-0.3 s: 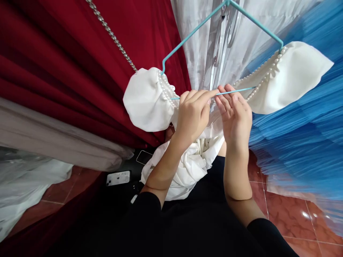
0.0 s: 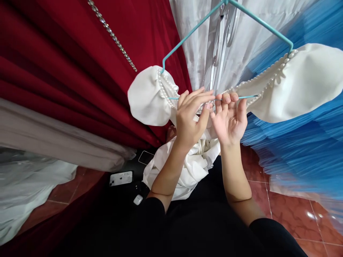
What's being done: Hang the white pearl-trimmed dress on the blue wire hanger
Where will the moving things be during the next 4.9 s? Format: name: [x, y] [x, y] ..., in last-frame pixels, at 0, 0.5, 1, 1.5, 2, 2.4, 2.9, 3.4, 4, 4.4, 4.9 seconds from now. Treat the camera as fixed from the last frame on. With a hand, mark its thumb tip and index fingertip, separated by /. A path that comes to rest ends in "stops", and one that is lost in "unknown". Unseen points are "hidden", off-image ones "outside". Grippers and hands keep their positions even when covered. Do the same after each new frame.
blue wire hanger: [224, 51] [225, 53] [225, 53] [214, 53] [211, 53] [199, 55] [203, 54] [209, 53] [210, 51] [222, 51] [228, 53]
white pearl-trimmed dress: [197, 146] [192, 137] [192, 136] [189, 141] [190, 141] [192, 139] [194, 138] [198, 136] [199, 135] [199, 139] [196, 139]
left hand: [207, 103]/[215, 98] [185, 81]/[186, 74] [128, 75]/[130, 63] [166, 102]/[164, 94] [182, 106]/[191, 100] [179, 103]/[184, 101] [179, 102]/[183, 103] [179, 100]/[182, 102] [175, 97]/[174, 96] [185, 100]/[184, 99] [187, 104]/[189, 101]
right hand: [247, 94]/[233, 99] [247, 95]/[235, 99] [241, 92]/[241, 97] [232, 92]/[234, 98] [234, 96]/[240, 96] [247, 108]/[237, 102] [273, 73]/[253, 62] [223, 100]/[229, 101] [296, 91]/[264, 90] [270, 99]/[259, 99] [250, 96]/[248, 99]

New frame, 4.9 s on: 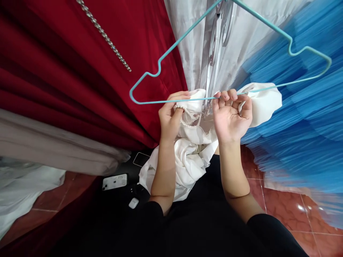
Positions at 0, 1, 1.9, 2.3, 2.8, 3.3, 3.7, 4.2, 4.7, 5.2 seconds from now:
blue wire hanger: [225, 51] [230, 50] [212, 51] [207, 52] [209, 52] [213, 50] [219, 54] [219, 52] [205, 57] [205, 55]
white pearl-trimmed dress: [193, 139] [194, 141] [196, 135] [197, 132] [196, 138] [195, 141] [192, 140] [191, 137] [186, 139] [194, 143]
left hand: [183, 103]/[185, 101] [183, 86]/[192, 98] [179, 88]/[179, 91] [177, 88]/[177, 92] [180, 89]/[179, 90] [183, 87]/[183, 88] [176, 108]/[182, 111] [148, 79]/[145, 63] [128, 90]/[124, 86] [197, 111]/[198, 103]
right hand: [246, 95]/[244, 99] [251, 98]/[240, 103] [273, 105]/[263, 97] [334, 70]/[332, 31] [256, 68]/[244, 73] [230, 89]/[217, 93] [244, 94]/[223, 96] [237, 96]/[221, 97] [241, 93]/[224, 99] [235, 92]/[226, 98]

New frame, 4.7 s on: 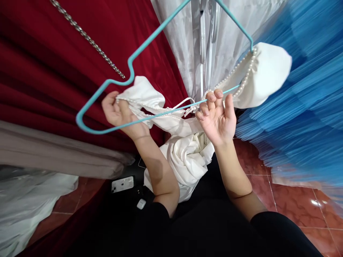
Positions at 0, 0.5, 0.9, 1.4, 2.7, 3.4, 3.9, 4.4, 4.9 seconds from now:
blue wire hanger: [193, 57] [192, 55] [180, 51] [183, 49] [191, 49] [212, 48] stops
white pearl-trimmed dress: [185, 139] [189, 143] [191, 139] [190, 136] [192, 137] [187, 139] [184, 137] [184, 137] [198, 141]
left hand: [124, 96]/[120, 93] [188, 111]/[190, 103] [172, 99]/[175, 97] [167, 98]/[168, 95] [174, 100]/[175, 96] [162, 107]/[160, 106] [103, 71]/[97, 71] [143, 66]/[148, 75] [171, 93]/[178, 96]
right hand: [233, 89]/[216, 96] [226, 88]/[218, 96] [244, 88]/[238, 86] unknown

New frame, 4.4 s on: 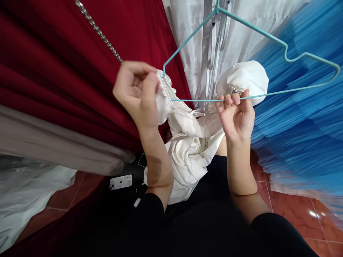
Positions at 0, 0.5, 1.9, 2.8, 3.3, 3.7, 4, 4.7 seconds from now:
blue wire hanger: [223, 57] [222, 56] [207, 59] [210, 60] [211, 59] [211, 58] [211, 57] [213, 55]
white pearl-trimmed dress: [189, 137] [201, 142] [201, 134] [203, 133] [202, 136] [195, 138] [198, 137] [191, 138]
left hand: [158, 68]/[161, 76] [180, 94]/[186, 98] [171, 92]/[178, 104] [179, 95]/[185, 105] [177, 92]/[181, 103] [176, 89]/[179, 101] [175, 87]/[179, 99] [173, 105]/[178, 101]
right hand: [249, 87]/[241, 101] [249, 89]/[244, 95] [300, 67]/[282, 59] [263, 61]/[272, 51] [240, 81]/[263, 61] [211, 113]/[220, 103] [250, 93]/[239, 93] [201, 103]/[192, 94]

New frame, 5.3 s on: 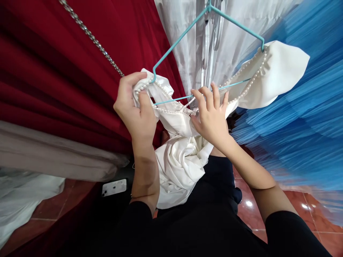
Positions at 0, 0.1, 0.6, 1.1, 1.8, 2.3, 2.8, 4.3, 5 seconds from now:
blue wire hanger: [208, 54] [207, 54] [207, 55] [203, 55] [191, 54] [187, 53] [203, 54] [215, 55] [205, 57]
white pearl-trimmed dress: [183, 140] [184, 140] [183, 140] [181, 143] [185, 140] [187, 138] [189, 142] [187, 146] hidden
left hand: [142, 96]/[147, 74] [136, 95]/[139, 75] [129, 78]/[132, 68] [159, 108]/[158, 109] [158, 97]/[168, 100] [147, 91]/[160, 95] [163, 95]/[169, 99] [192, 101]/[206, 103] [184, 103]/[197, 104]
right hand: [198, 113]/[191, 91] [199, 113]/[190, 90] [201, 112]/[189, 90] [199, 117]/[184, 90] [240, 84]/[266, 45] [294, 64]/[291, 52] [215, 115]/[213, 111] [221, 110]/[218, 109] unknown

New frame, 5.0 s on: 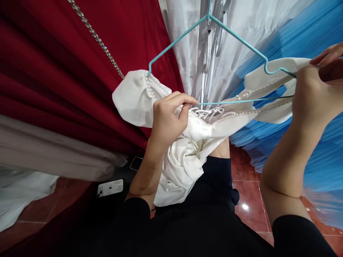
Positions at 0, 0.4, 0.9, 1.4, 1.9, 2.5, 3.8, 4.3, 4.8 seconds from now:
blue wire hanger: [209, 63] [211, 63] [209, 62] [210, 62] [212, 63] [205, 66] [195, 64] [209, 61] [218, 60]
white pearl-trimmed dress: hidden hidden [191, 144] [185, 140] [183, 141] [188, 144] [190, 140] [189, 143] [188, 142]
left hand: [187, 104]/[199, 105] [189, 105]/[202, 106] [190, 105]/[201, 108] [161, 88]/[154, 70] [117, 94]/[115, 85] [191, 114]/[188, 100] [175, 99]/[176, 101] [176, 97]/[178, 100] [180, 103]/[176, 101]

